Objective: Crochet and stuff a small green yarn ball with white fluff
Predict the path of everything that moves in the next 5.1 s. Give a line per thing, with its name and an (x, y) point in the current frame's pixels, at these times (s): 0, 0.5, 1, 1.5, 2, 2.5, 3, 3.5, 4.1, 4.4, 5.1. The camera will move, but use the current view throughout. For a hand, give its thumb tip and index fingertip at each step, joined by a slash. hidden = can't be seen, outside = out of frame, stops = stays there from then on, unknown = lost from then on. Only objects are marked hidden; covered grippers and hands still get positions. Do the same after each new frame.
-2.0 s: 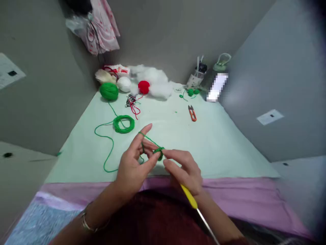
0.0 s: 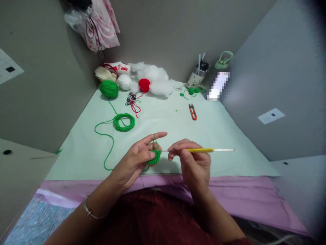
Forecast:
yellow-handled crochet hook: (198, 150) (197, 148) (199, 144) (203, 162) (190, 186) (181, 194) (201, 149) (175, 181) (192, 149) (195, 147) (208, 114)
small green crocheted ball: (154, 157) (164, 159) (160, 161) (158, 155) (156, 154) (162, 158) (156, 159) (161, 155) (166, 158) (166, 160) (156, 148)
left hand: (159, 152)/(165, 133) (164, 155)/(167, 134) (165, 161)/(165, 134) (161, 157)/(163, 134) (157, 153)/(162, 131) (166, 157)/(164, 132) (163, 158)/(165, 135) (165, 149)/(163, 132) (167, 155)/(169, 139) (169, 159)/(157, 150) (160, 138)/(161, 140)
right hand: (183, 148)/(177, 149) (180, 148)/(174, 148) (184, 148)/(178, 151) (180, 159)/(172, 159) (169, 164)/(160, 164) (169, 162)/(160, 161) (184, 151)/(179, 152) (165, 158)/(158, 153) (175, 147)/(170, 145) (177, 143)/(173, 142) (198, 115)/(191, 115)

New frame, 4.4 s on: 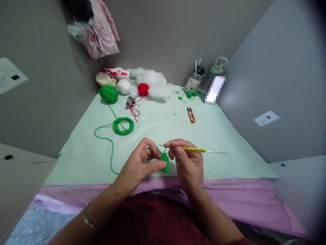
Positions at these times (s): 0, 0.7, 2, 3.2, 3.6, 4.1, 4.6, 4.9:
yellow-handled crochet hook: (193, 150) (204, 118) hidden (171, 132) stops
small green crocheted ball: (165, 163) (155, 151) (159, 131) (168, 120) (161, 124) (156, 112) stops
left hand: (167, 162)/(155, 153) (159, 141)/(160, 143) (151, 121)/(155, 121) (154, 114)/(152, 125) (158, 123)/(157, 124) (155, 93)/(156, 86) (161, 95)/(160, 91) (162, 95)/(161, 92)
right hand: (175, 146)/(171, 145) (195, 118)/(188, 119) (157, 126)/(157, 125) (170, 117)/(168, 114) (169, 119)/(162, 117) (170, 97)/(168, 90) (158, 98)/(156, 90) (159, 98)/(157, 94)

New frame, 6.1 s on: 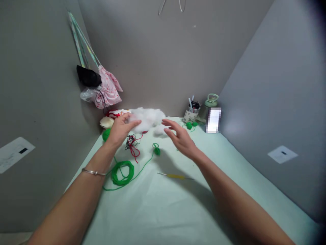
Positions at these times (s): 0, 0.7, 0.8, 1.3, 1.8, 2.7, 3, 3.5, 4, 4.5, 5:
small green crocheted ball: (157, 151) (157, 151) (157, 151) (157, 151) (157, 151) (157, 163) (147, 155) (151, 157) (147, 155) (151, 158) (157, 161)
tuft of white fluff: (140, 122) (125, 136) (133, 145) (151, 171) (135, 168) (147, 176) (137, 172) (142, 175) (139, 173) (141, 176) (143, 172)
left hand: (141, 121)/(138, 120) (120, 130)/(119, 131) (133, 139)/(127, 140) (154, 171)/(151, 152) (145, 157)/(142, 156) (158, 173)/(155, 162) (149, 160)/(144, 158) (154, 164)/(150, 156) (149, 160)/(145, 156) (152, 163)/(148, 163) (154, 165)/(147, 161)
right hand: (165, 130)/(161, 122) (150, 131)/(147, 138) (147, 141)/(143, 140) (154, 173)/(151, 171) (160, 150)/(152, 146) (157, 168)/(160, 175) (167, 157)/(167, 151) (156, 169)/(155, 175) (168, 159)/(166, 150) (170, 158)/(171, 166) (158, 166)/(165, 174)

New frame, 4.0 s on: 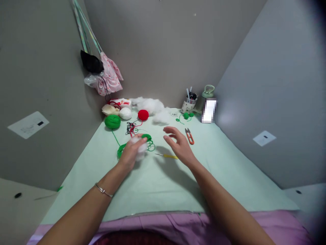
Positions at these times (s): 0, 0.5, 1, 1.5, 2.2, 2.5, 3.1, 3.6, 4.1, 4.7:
small green crocheted ball: (147, 137) (150, 141) (155, 143) (154, 145) (155, 152) (155, 142) (162, 138) (148, 154) (153, 149) (154, 141)
tuft of white fluff: (139, 148) (142, 151) (143, 148) (146, 150) (137, 145) (158, 151) (141, 136) (151, 143) (139, 135) (152, 149)
left hand: (148, 138)/(145, 137) (151, 140)/(147, 142) (152, 142)/(147, 140) (153, 146)/(151, 146) (146, 133)/(144, 131) (153, 137)/(163, 142) (139, 135)/(136, 130) (152, 141)/(150, 138) (140, 134)/(139, 132) (151, 149)/(152, 141)
right hand: (164, 137)/(163, 131) (166, 134)/(166, 142) (156, 144)/(162, 151) (155, 148)/(157, 152) (155, 147)/(158, 154) (157, 140)/(159, 147) (164, 139)/(169, 144) (151, 153)/(156, 158) (156, 148)/(161, 154) (158, 147)/(157, 151)

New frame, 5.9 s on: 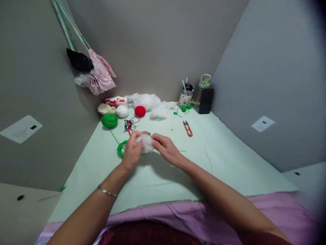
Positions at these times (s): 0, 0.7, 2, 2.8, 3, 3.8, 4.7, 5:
small green crocheted ball: (150, 135) (151, 136) (149, 139) (146, 139) (147, 141) (145, 139) (149, 139) (149, 138)
tuft of white fluff: (146, 144) (149, 146) (148, 153) (146, 150) (146, 150) (144, 148) stops
right hand: (151, 141)/(154, 147) (155, 142)/(158, 144) (150, 146)/(154, 148) (152, 147)/(151, 148) (152, 148)/(151, 147) (153, 150)/(151, 150) (153, 146)/(154, 148) (149, 143)/(154, 146)

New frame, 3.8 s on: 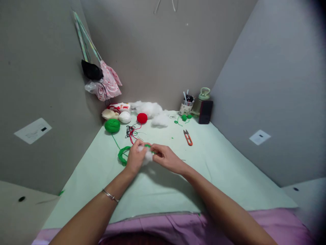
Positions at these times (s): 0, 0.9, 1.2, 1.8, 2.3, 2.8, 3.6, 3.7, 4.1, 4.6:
small green crocheted ball: (148, 146) (151, 146) (151, 145) (149, 147) (149, 144) (151, 146) (150, 147) (150, 147) (154, 144) (149, 148)
right hand: (155, 157)/(153, 157) (154, 153)/(156, 155) (151, 150)/(155, 153) (152, 153)/(154, 159) (156, 146)/(158, 148) (153, 152)/(155, 153) (152, 152)/(155, 158) (152, 152)/(155, 156) (156, 147)/(162, 153) (153, 153)/(153, 158)

